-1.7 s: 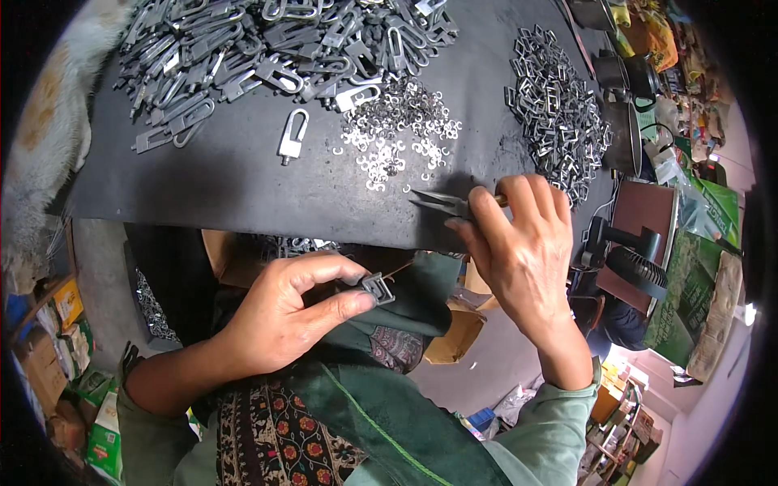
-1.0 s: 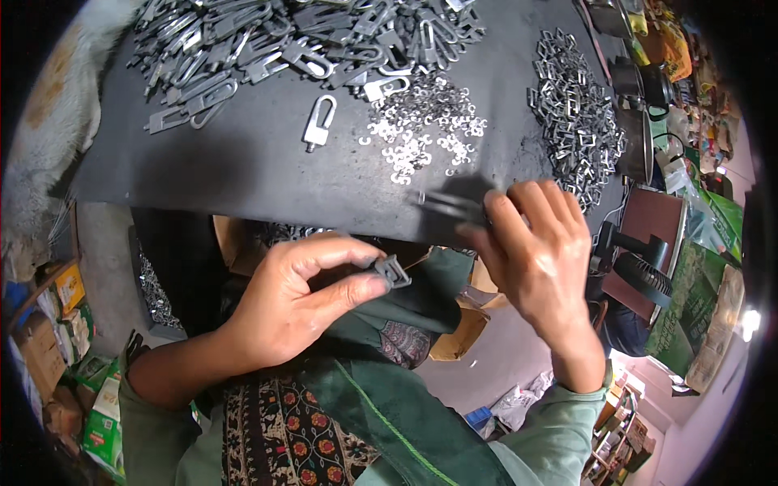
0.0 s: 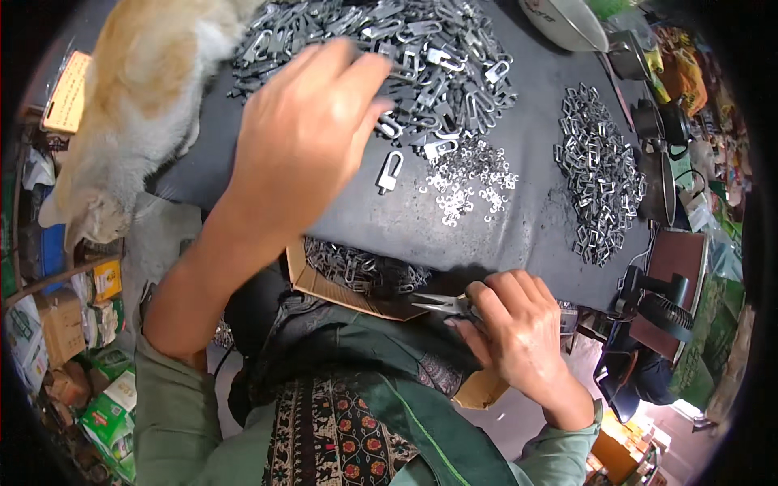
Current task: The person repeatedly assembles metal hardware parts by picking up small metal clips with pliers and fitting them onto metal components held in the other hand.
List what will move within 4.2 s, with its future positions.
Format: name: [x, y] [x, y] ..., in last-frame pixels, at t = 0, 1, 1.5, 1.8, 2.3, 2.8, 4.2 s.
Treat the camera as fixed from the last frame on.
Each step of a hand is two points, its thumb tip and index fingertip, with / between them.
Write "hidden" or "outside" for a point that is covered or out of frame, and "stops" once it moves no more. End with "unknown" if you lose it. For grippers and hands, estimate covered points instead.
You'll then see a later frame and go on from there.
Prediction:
yellow-handled needle-nose pliers: [457, 305] [595, 226] [560, 238] [530, 288] [516, 303] [471, 336] [517, 225]
metal swivel snap hook: hidden [266, 124] [394, 320] [454, 306] [453, 311] [441, 323] [421, 307]
rectangular metal ring: hidden hidden [543, 211] [507, 285] [486, 306] hidden [445, 303]
left hand: [380, 115]/[384, 73] [246, 143]/[272, 137] [394, 331]/[406, 327] [452, 318]/[459, 308] [454, 320]/[459, 314] [435, 332]/[445, 320] [420, 317]/[431, 296]
right hand: [464, 324]/[476, 293] [584, 229]/[597, 225] [566, 246]/[575, 250] [511, 299]/[522, 296] [492, 313]/[500, 304] [484, 340]/[484, 317] [526, 246]/[537, 225]

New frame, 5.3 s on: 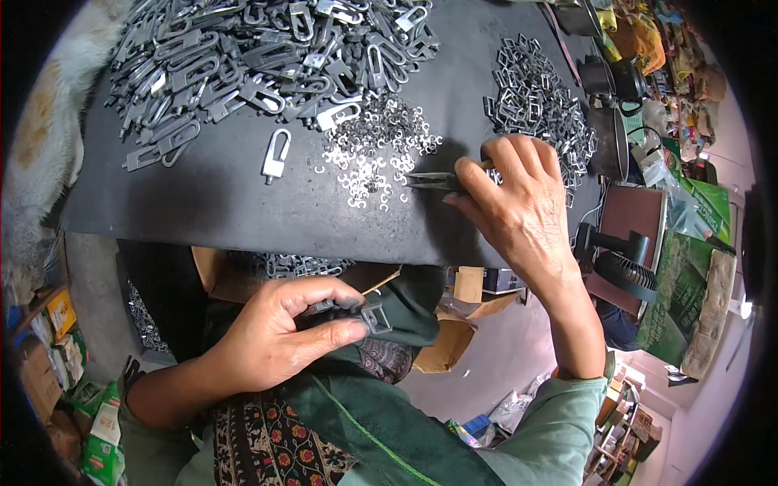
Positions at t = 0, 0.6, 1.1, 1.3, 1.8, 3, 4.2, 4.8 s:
yellow-handled needle-nose pliers: [450, 182] [447, 173] [437, 270] [433, 273] [416, 305] [427, 282] [443, 206] [437, 194]
metal swivel snap hook: [343, 316] [349, 302] [352, 285] [353, 284] [345, 305] hidden hidden hidden
metal swivel snap hook: hidden hidden hidden hidden hidden [370, 293] [342, 335] [349, 343]
rectangular metal ring: [376, 318] [382, 302] [380, 286] [382, 285] [369, 309] hidden hidden hidden
rectangular metal ring: hidden hidden hidden hidden hidden [403, 284] [374, 333] [375, 351]
left hand: [363, 332]/[362, 313] [364, 317]/[363, 295] [360, 299]/[369, 284] [364, 297]/[373, 281] [351, 323]/[359, 298] [371, 301]/[375, 292] [351, 343]/[372, 317] [357, 357]/[370, 340]
right hand: [465, 203]/[468, 172] [461, 188]/[474, 164] [442, 300]/[468, 244] [439, 303]/[467, 248] [433, 313]/[449, 290] [413, 297]/[414, 287] [444, 228]/[466, 213] [448, 211]/[459, 187]

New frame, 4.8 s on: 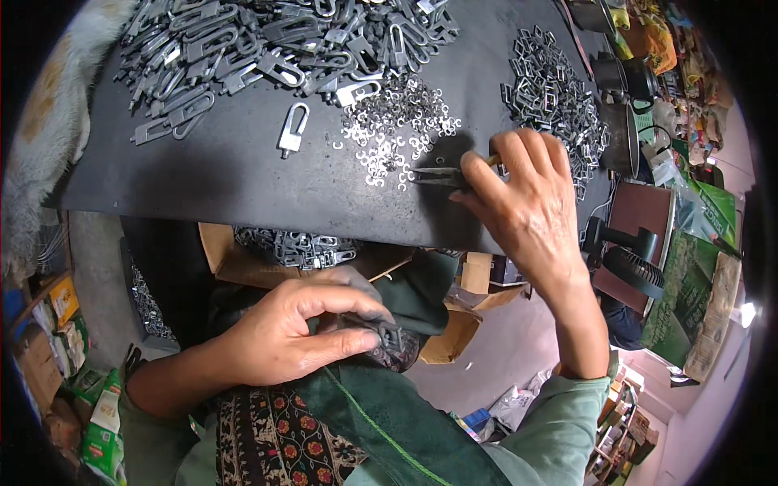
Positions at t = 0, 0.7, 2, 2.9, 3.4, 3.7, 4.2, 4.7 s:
yellow-handled needle-nose pliers: [455, 177] [428, 260] [418, 282] [498, 188] [465, 245] [456, 276] [452, 276] [419, 273]
metal swivel snap hook: [362, 328] [352, 271] hidden hidden hidden hidden hidden hidden
metal swivel snap hook: hidden hidden hidden [293, 222] [371, 267] [375, 283] [379, 280] [373, 292]
rectangular metal ring: [389, 337] [381, 274] hidden hidden hidden hidden hidden hidden
rectangular metal ring: hidden hidden hidden hidden [422, 253] [422, 273] [426, 274] [401, 289]
left hand: [370, 342]/[384, 325] [364, 287]/[374, 267] outside [297, 233]/[310, 206] [372, 269]/[374, 259] [382, 291]/[380, 283] [381, 289]/[388, 278] [368, 300]/[370, 289]
right hand: [465, 195]/[478, 171] [431, 281]/[451, 240] [423, 295]/[442, 275] [492, 199]/[508, 199] [413, 266]/[428, 259] [417, 286]/[432, 273] [419, 288]/[435, 278] [401, 306]/[418, 292]

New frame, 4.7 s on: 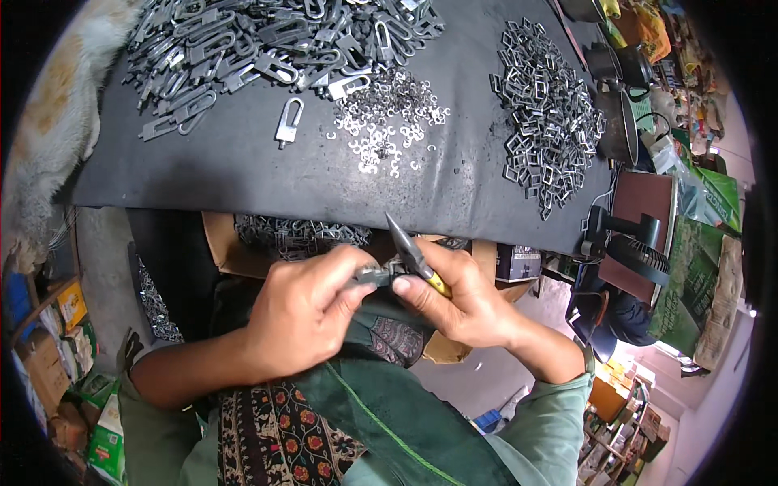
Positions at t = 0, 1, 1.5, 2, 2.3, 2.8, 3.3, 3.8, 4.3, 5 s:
yellow-handled needle-nose pliers: [413, 256] [436, 172] [425, 238] [430, 256] [470, 213] [511, 186] [444, 258] [396, 271] [437, 162] [417, 243]
metal swivel snap hook: [368, 276] [336, 244] [339, 257] [360, 268] [327, 263] hidden hidden hidden hidden hidden
metal swivel snap hook: hidden hidden hidden hidden hidden [334, 267] [382, 264] [360, 283] [336, 286] [340, 247]
rectangular metal ring: [396, 272] [366, 235] [367, 258] [391, 273] [350, 250] hidden hidden hidden hidden hidden
rectangular metal ring: hidden hidden hidden hidden hidden hidden [417, 260] [389, 287] [363, 287] [366, 253]
left hand: [364, 284]/[365, 273] [342, 253]/[355, 230] [348, 269]/[360, 256] [375, 281]/[382, 267] [305, 264]/[323, 249] [337, 272]/[348, 267] [386, 266]/[392, 263] [365, 295]/[379, 275] [346, 299]/[355, 278] [348, 263]/[358, 257]
right hand: [396, 289]/[414, 276] [442, 190]/[456, 164] [435, 250]/[453, 213] [437, 274]/[463, 241] [479, 230]/[496, 219] [507, 194]/[521, 187] [406, 274]/[422, 267] [393, 307]/[409, 268] [448, 179]/[458, 151] [429, 261]/[440, 220]

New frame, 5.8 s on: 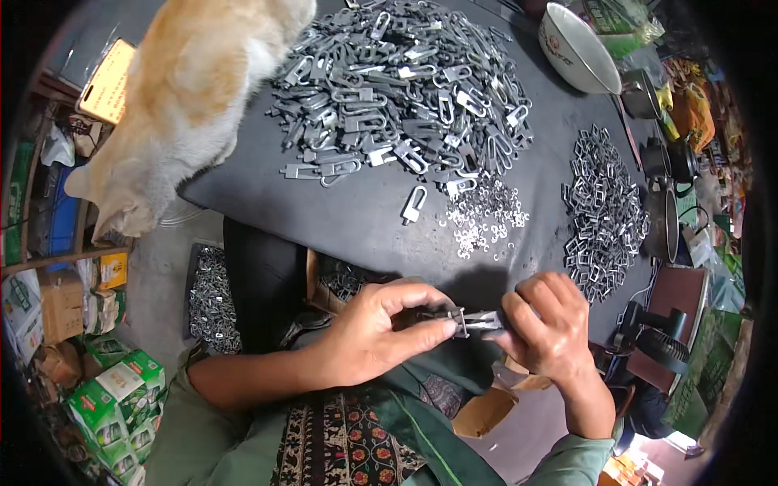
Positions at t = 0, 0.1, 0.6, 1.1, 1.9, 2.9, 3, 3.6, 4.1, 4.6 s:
yellow-handled needle-nose pliers: [490, 321] [486, 331] [504, 319] [578, 260] [532, 311] [486, 321] [480, 325] [518, 263] [504, 309] [501, 313]
metal swivel snap hook: hidden hidden hidden [319, 119] [452, 317] [455, 327] [447, 329] [434, 283] [427, 299] [435, 303]
rectangular metal ring: hidden hidden hidden hidden [496, 316] [472, 329] [469, 335] [458, 287] [459, 305] [469, 307]
left hand: [452, 329]/[455, 319] [435, 313]/[432, 279] [384, 62]/[392, 40] [312, 126]/[327, 100] [462, 320]/[463, 307] [442, 330]/[460, 318] [440, 333]/[459, 318] [432, 274]/[446, 280] [436, 305]/[445, 296] [446, 310]/[454, 301]
right hand: [489, 331]/[509, 303] [480, 341]/[502, 317] [503, 331]/[523, 324] [575, 269]/[585, 272] [496, 323]/[501, 318] [464, 344]/[475, 332] [469, 353]/[486, 336] [514, 279]/[532, 266] [503, 317]/[526, 294] [489, 329]/[515, 302]

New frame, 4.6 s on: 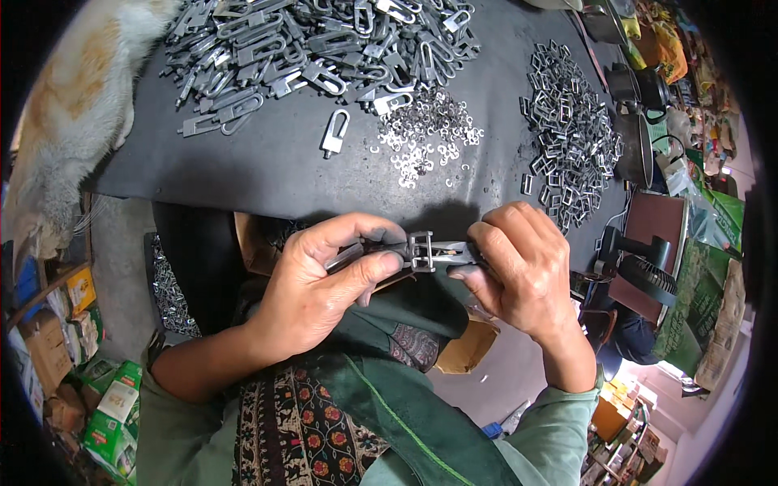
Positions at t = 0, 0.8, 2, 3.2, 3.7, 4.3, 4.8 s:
yellow-handled needle-nose pliers: [462, 253] [539, 184] [430, 292] [485, 178] [480, 188] [447, 253] [469, 203]
metal swivel snap hook: [377, 252] [336, 277] hidden hidden hidden hidden hidden
metal swivel snap hook: hidden hidden [390, 288] [373, 306] [376, 281] [373, 253] [369, 251]
rectangular metal ring: [526, 183] [526, 183] hidden [397, 314] [404, 286] [405, 260] [395, 253]
left hand: [392, 258]/[401, 246] [320, 260]/[343, 249] [406, 299]/[415, 303] [388, 319]/[396, 299] [393, 298]/[396, 280] [389, 268]/[402, 258] [379, 262]/[386, 256]
right hand: [451, 273]/[478, 238] [530, 197]/[546, 206] [436, 300]/[446, 283] [494, 192]/[504, 167] [491, 206]/[505, 180] [456, 267]/[477, 236] [475, 221]/[497, 206]

